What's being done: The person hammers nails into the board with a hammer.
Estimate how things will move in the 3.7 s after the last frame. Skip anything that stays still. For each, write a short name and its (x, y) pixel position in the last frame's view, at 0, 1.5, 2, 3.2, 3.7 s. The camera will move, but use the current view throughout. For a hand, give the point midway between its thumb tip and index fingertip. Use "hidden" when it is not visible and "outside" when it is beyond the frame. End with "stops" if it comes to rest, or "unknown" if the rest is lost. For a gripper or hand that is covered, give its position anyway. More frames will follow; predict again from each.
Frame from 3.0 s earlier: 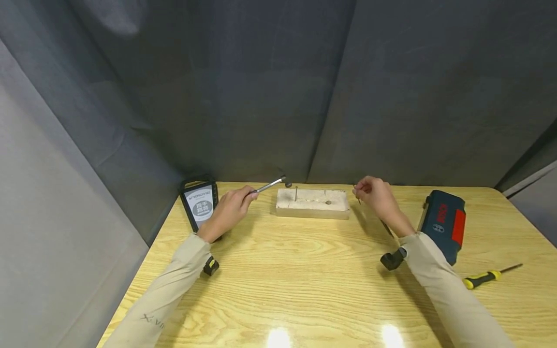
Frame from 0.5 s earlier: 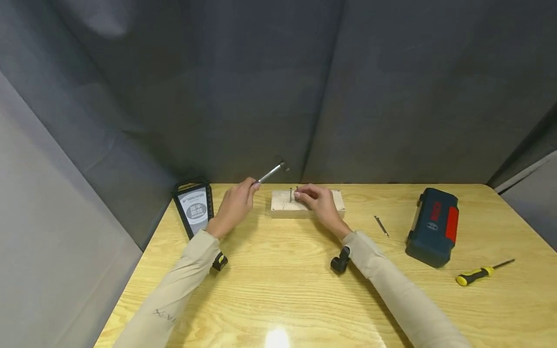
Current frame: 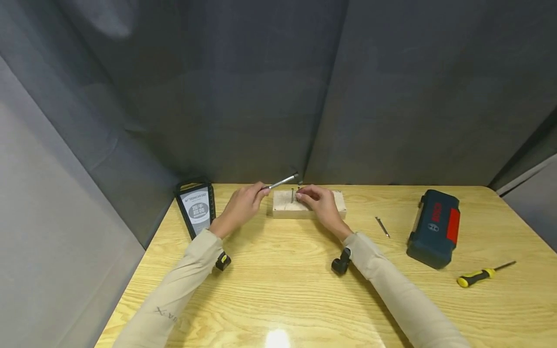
small metal hammer: (278, 184) (277, 185) (274, 184) (275, 186) (273, 162)

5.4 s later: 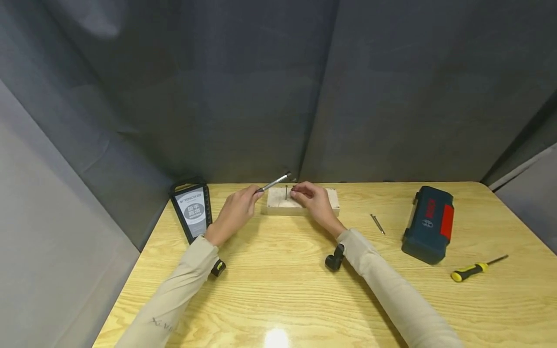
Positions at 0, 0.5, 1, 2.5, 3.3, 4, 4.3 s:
small metal hammer: (272, 184) (272, 187) (275, 189) (271, 178) (263, 161) (272, 182) (274, 183)
left hand: (270, 195) (270, 195) (273, 195) (270, 191) (267, 183) (270, 194) (273, 194)

